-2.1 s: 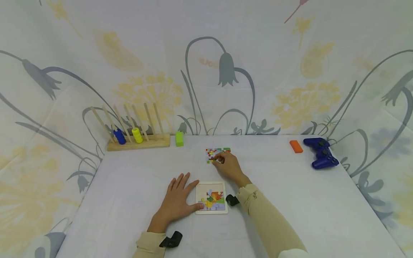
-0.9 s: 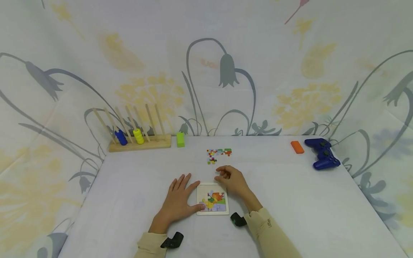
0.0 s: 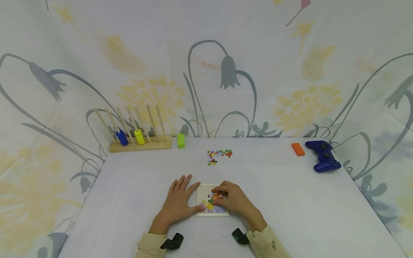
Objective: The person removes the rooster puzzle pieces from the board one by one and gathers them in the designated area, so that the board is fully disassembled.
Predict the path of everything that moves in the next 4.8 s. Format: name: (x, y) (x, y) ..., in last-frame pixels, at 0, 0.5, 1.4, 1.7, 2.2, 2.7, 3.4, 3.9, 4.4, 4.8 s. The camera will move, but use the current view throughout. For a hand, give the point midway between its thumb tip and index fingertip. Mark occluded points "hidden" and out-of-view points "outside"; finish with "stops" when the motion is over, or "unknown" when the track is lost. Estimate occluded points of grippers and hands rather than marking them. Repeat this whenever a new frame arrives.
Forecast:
green multicolored jigsaw piece: (210, 200) (211, 197) (212, 197) (212, 197) (212, 200) (212, 200) (212, 200) (212, 200) (221, 186) (225, 170)
right hand: (213, 196) (214, 197) (214, 197) (214, 197) (214, 197) (214, 197) (215, 197) (215, 197) (224, 183) (227, 169)

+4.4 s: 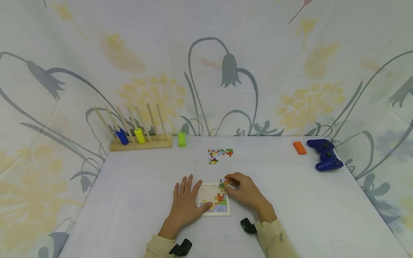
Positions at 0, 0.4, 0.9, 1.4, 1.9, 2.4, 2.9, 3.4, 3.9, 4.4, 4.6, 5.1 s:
green multicolored jigsaw piece: (222, 185) (226, 169) (224, 164) stops
right hand: (225, 183) (228, 168) (227, 162) (225, 160) (225, 160) (225, 160) (225, 165) (221, 191) (220, 199) stops

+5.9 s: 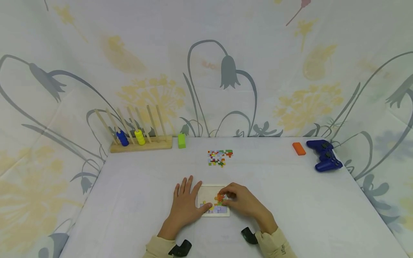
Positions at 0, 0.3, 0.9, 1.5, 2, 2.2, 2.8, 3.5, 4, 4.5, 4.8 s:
orange jigsaw piece: (220, 197) (224, 191) (230, 172) (231, 162) stops
right hand: (222, 197) (226, 191) (232, 173) (233, 162) (234, 160) (233, 161) (233, 160) (234, 162) (229, 176) (218, 190) (208, 201)

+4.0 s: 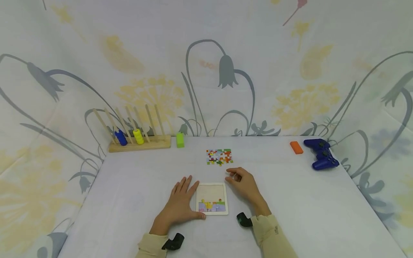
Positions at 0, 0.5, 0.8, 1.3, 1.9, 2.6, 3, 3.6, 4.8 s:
purple and pink jigsaw corner piece: (203, 207) (203, 207) (203, 207) (203, 207) (202, 207) (202, 207) (203, 207) (203, 205) (212, 174)
right hand: (228, 174) (216, 188) (206, 199) (205, 206) (206, 204) (206, 206) (206, 206) (206, 203) (216, 174)

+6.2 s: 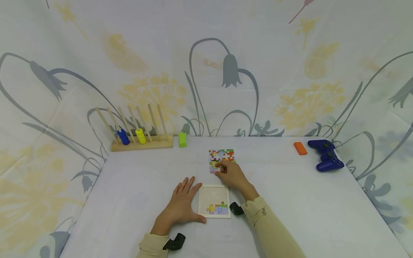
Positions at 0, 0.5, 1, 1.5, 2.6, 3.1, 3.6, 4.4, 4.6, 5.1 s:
right hand: (217, 170) (217, 170) (218, 170) (220, 185) (214, 211) stops

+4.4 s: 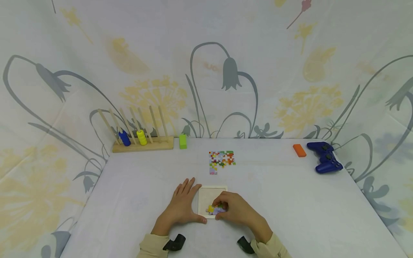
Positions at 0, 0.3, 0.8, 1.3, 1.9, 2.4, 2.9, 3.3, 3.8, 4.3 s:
yellow and lavender jigsaw piece: (212, 211) (212, 210) (212, 210) (213, 204) (225, 178) (224, 174) (223, 172) stops
right hand: (216, 211) (216, 211) (215, 210) (217, 204) (227, 178) (228, 174) (227, 171) stops

